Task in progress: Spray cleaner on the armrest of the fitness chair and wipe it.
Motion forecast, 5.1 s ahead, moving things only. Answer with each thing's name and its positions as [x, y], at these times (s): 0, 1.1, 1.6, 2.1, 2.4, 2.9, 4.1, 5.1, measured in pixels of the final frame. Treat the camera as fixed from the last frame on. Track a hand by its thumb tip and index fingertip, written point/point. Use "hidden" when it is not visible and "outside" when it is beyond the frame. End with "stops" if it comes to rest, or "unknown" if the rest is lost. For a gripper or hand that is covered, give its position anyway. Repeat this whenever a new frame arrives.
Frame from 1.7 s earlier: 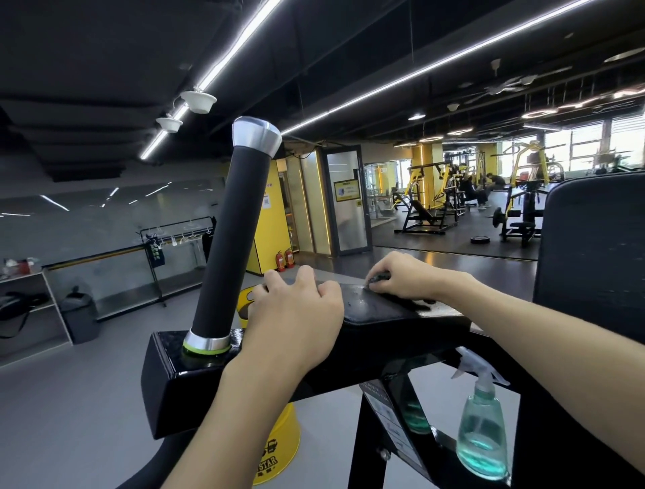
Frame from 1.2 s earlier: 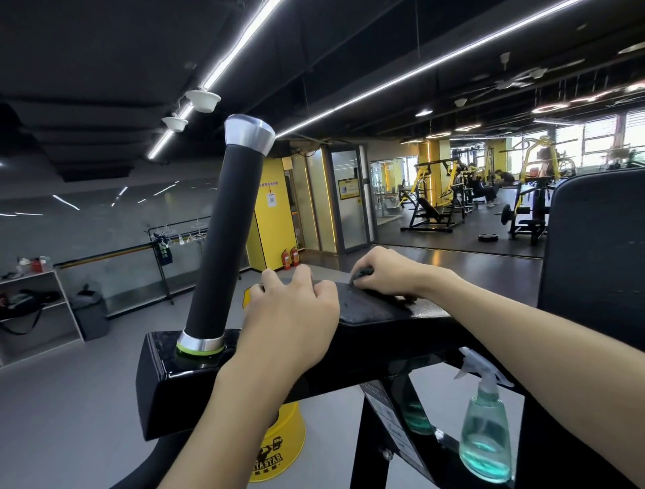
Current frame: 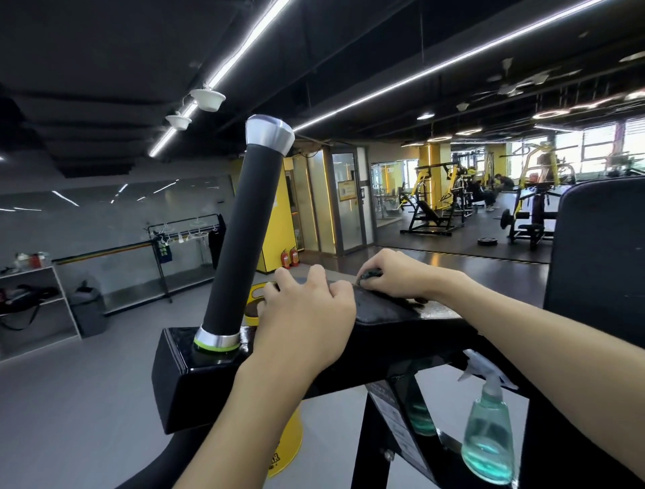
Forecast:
dark gray cloth: [372, 275] [384, 284] [387, 287] [380, 289] [365, 284] [353, 276] [313, 265] [358, 280]
left hand: [307, 276]/[310, 281] [334, 281]/[323, 286] [332, 282]/[322, 288] [305, 286]/[311, 289] [292, 299]/[294, 282] [291, 302]/[288, 275] [291, 295]/[286, 267] [300, 281]/[296, 261]
right hand: [359, 282]/[353, 287] [371, 289]/[359, 295] [368, 294]/[352, 298] [364, 293]/[348, 300] [348, 292]/[336, 300] [337, 286]/[328, 290] [295, 275]/[285, 272] [347, 284]/[331, 283]

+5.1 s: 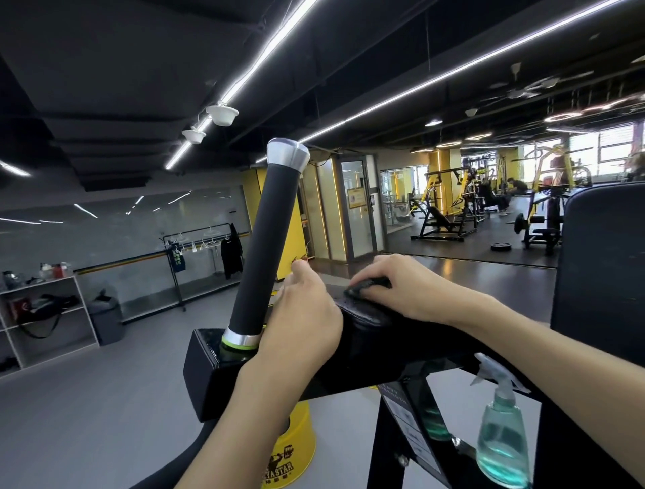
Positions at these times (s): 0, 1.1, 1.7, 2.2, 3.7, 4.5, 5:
dark gray cloth: [369, 285] [389, 291] [418, 296] [428, 295] [305, 264] hidden hidden
left hand: [315, 286]/[311, 268] [348, 279]/[345, 306] [382, 292]/[364, 312] [377, 288]/[359, 311] [272, 236]/[266, 247] [273, 252]/[267, 251] [274, 254]/[267, 248]
right hand: [358, 288]/[343, 288] [379, 294]/[361, 290] [405, 289]/[397, 291] [430, 294]/[421, 295] [289, 273]/[283, 277] [290, 305]/[286, 302] [306, 326]/[288, 319]

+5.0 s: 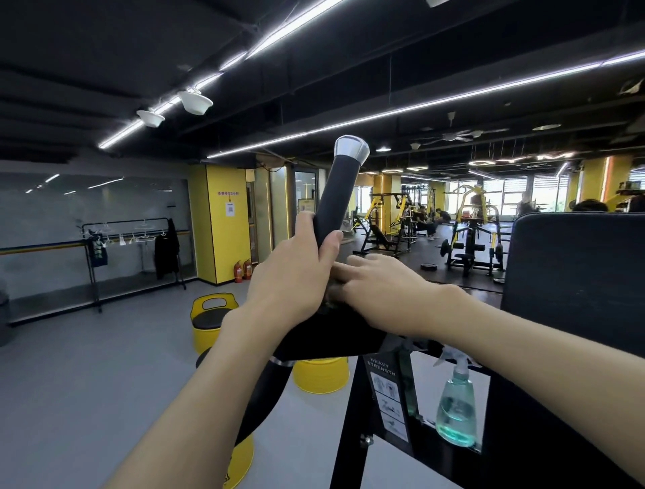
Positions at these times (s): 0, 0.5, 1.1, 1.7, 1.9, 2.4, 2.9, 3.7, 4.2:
green spray bottle: [458, 405] [458, 405] [458, 405] [458, 405] [458, 405] [458, 405] [464, 411] [476, 406] [614, 382]
dark gray cloth: hidden [418, 313] [441, 317] [454, 322] [447, 322] [508, 314] [513, 332] [527, 336] outside
left hand: [339, 228]/[323, 225] [364, 270]/[375, 238] [414, 275]/[400, 291] [416, 277]/[403, 291] [413, 278]/[402, 291] [479, 322]/[492, 326] [467, 364]/[445, 355] [500, 352]/[501, 352] outside
right hand: [344, 296]/[323, 291] [416, 315]/[413, 300] [440, 316]/[436, 322] [458, 317]/[454, 327] [447, 316]/[445, 326] [506, 308]/[498, 296] [511, 314]/[503, 316] [525, 316]/[519, 323] outside

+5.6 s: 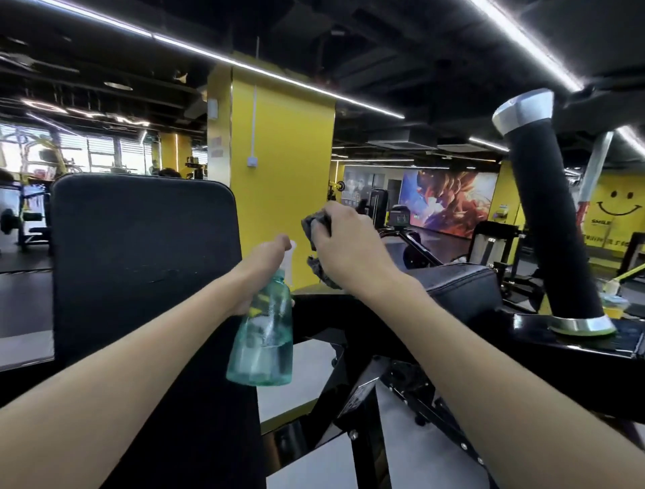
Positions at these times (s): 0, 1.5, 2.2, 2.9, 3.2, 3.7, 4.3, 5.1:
green spray bottle: [264, 331] [270, 398] [270, 387] stops
dark gray cloth: [316, 242] hidden [307, 212] [348, 271] [348, 272] [348, 271] [341, 275] [327, 276]
left hand: [296, 241]/[288, 255] [280, 332]/[280, 317] [315, 194]/[326, 208] [349, 273]/[345, 267] [345, 271]/[343, 274] [343, 272]/[343, 273] [337, 274]/[336, 281] [322, 277]/[321, 284]
right hand: [316, 217]/[319, 230] [287, 329]/[282, 313] [305, 226]/[318, 198] [440, 229]/[425, 257] [435, 230]/[420, 257] [431, 232]/[427, 266] [434, 231]/[428, 267] [434, 238]/[425, 271]

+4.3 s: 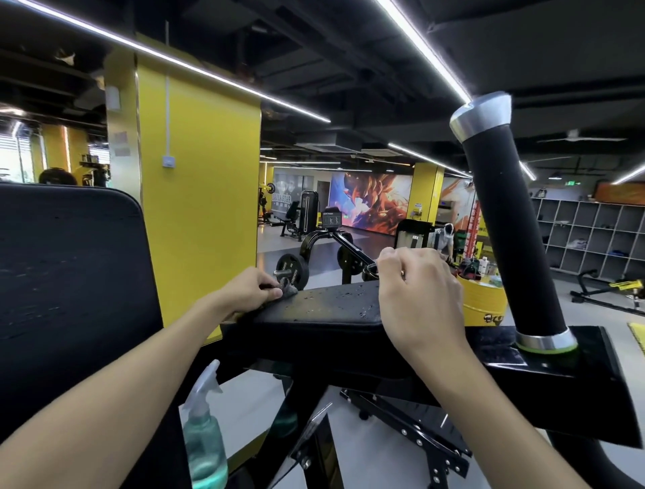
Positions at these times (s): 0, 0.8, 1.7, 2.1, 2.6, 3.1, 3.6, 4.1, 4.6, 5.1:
dark gray cloth: [283, 291] [267, 295] [253, 302] [269, 300] [292, 290] [279, 296] [304, 289] [299, 285] [316, 285] [306, 287]
left hand: [278, 292]/[278, 299] [261, 297]/[261, 305] [253, 303]/[256, 303] [266, 298]/[265, 307] [289, 293]/[284, 304] [280, 293]/[272, 303] [304, 286]/[291, 298] [299, 286]/[290, 296] [320, 282]/[313, 292] [310, 285]/[303, 294]
right hand: [392, 245]/[388, 286] [390, 251]/[384, 290] [390, 254]/[374, 282] [386, 253]/[371, 275] [386, 254]/[372, 280] [386, 252]/[382, 291] [387, 254]/[370, 277] [416, 278]/[410, 248] [410, 274]/[401, 248] [410, 269]/[403, 251]

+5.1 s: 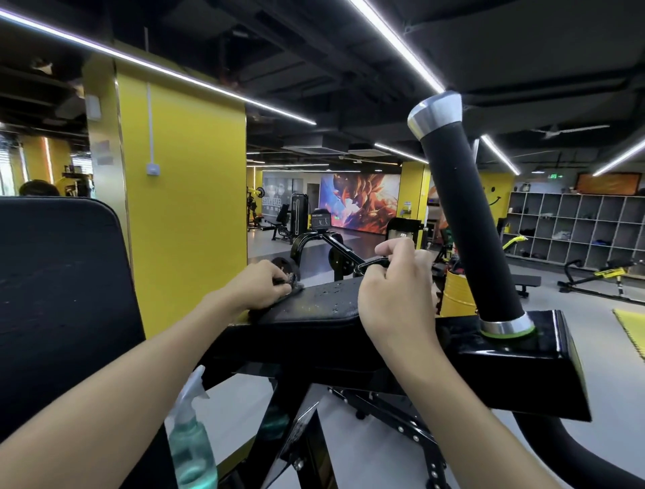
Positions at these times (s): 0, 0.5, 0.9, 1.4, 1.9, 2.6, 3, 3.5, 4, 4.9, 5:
dark gray cloth: [288, 287] [287, 294] [279, 297] [263, 301] [281, 294] [300, 288] [297, 285] [323, 277] [324, 276] [322, 283] [318, 284]
left hand: [292, 286]/[285, 295] [289, 290]/[289, 298] [278, 294]/[279, 303] [264, 299]/[256, 312] [280, 296]/[281, 306] [297, 290]/[298, 297] [300, 286]/[292, 295] [319, 280]/[314, 287] [327, 279]/[324, 284] [322, 284]/[311, 297] [318, 283]/[313, 296]
right hand: [382, 264]/[374, 247] [377, 264]/[370, 247] [377, 264]/[368, 248] [380, 261]/[372, 251] [382, 244]/[371, 253] [387, 240]/[371, 258] stops

